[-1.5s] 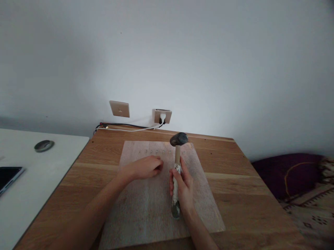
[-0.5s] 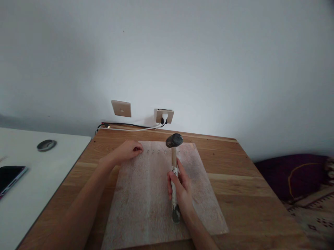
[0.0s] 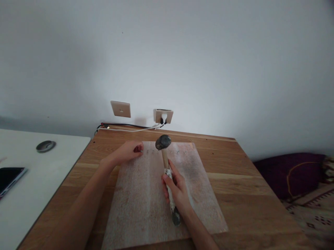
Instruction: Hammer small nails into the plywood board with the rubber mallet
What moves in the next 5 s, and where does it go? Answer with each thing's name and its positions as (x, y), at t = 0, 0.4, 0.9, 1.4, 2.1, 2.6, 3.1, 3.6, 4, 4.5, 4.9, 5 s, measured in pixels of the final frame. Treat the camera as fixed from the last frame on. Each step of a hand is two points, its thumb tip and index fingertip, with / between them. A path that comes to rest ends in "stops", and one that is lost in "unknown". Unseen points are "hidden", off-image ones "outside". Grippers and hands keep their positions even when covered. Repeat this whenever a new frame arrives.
rubber mallet with black head and white-wrapped handle: (168, 176) (154, 179) (153, 181) (153, 181) (152, 182) (153, 181) (152, 182) (155, 186) (188, 214) (197, 217) (194, 213) (187, 210)
left hand: (141, 154)/(141, 153) (140, 153)/(141, 152) (137, 153)/(145, 144) stops
right hand: (163, 173)/(165, 159) (151, 175)/(154, 157) (148, 180)/(149, 161) (147, 181)/(149, 162) (148, 182)/(148, 163) (147, 182)/(149, 163) (147, 183)/(149, 163) (147, 184)/(152, 162) (179, 192)/(172, 185) (190, 193)/(185, 195) (190, 186)/(182, 185) (185, 186)/(176, 184)

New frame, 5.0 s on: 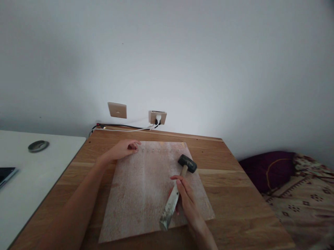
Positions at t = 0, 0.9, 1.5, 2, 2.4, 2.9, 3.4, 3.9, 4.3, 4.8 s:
rubber mallet with black head and white-wrapped handle: (177, 188) (171, 186) (191, 179) stops
pale square plywood board: (156, 181) (156, 181) (156, 181) (204, 179) (215, 180) (213, 178) (212, 178) (202, 175) (192, 173) (182, 173)
left hand: (138, 151)/(140, 146) (137, 148)/(139, 144) (127, 140)/(127, 142) (177, 165)/(178, 153) (209, 236)/(209, 213) (204, 226)/(207, 213) (203, 224)/(206, 212) (187, 217)/(190, 209) (175, 216)/(179, 206) (170, 221)/(168, 201)
right hand: (177, 179)/(170, 179) (166, 184)/(162, 180) (188, 213)/(192, 198) (240, 210)/(238, 197) (259, 212)/(256, 200) (261, 215)/(257, 200) (261, 217)/(252, 205) (250, 214)/(245, 199) (245, 215)/(232, 204) (232, 211)/(226, 197)

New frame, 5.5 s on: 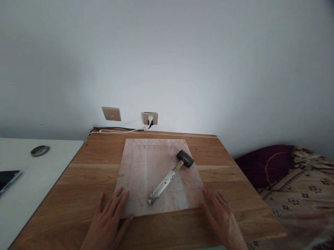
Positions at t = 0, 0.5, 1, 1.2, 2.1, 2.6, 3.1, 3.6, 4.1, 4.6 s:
left hand: (131, 215)/(130, 194) (123, 171)/(122, 169) (137, 143)/(140, 141) (138, 145)/(141, 142) (138, 144)/(142, 146) (139, 143)/(143, 144) (141, 144)/(145, 145) (141, 144)/(143, 148) stops
right hand: (203, 204)/(201, 190) (202, 167)/(199, 167) (180, 132)/(179, 127) (175, 137)/(174, 132) (176, 143)/(175, 141) (175, 144)/(176, 142) (177, 144)/(175, 143) (174, 145)/(169, 142) (172, 146)/(168, 143) (173, 143)/(169, 142)

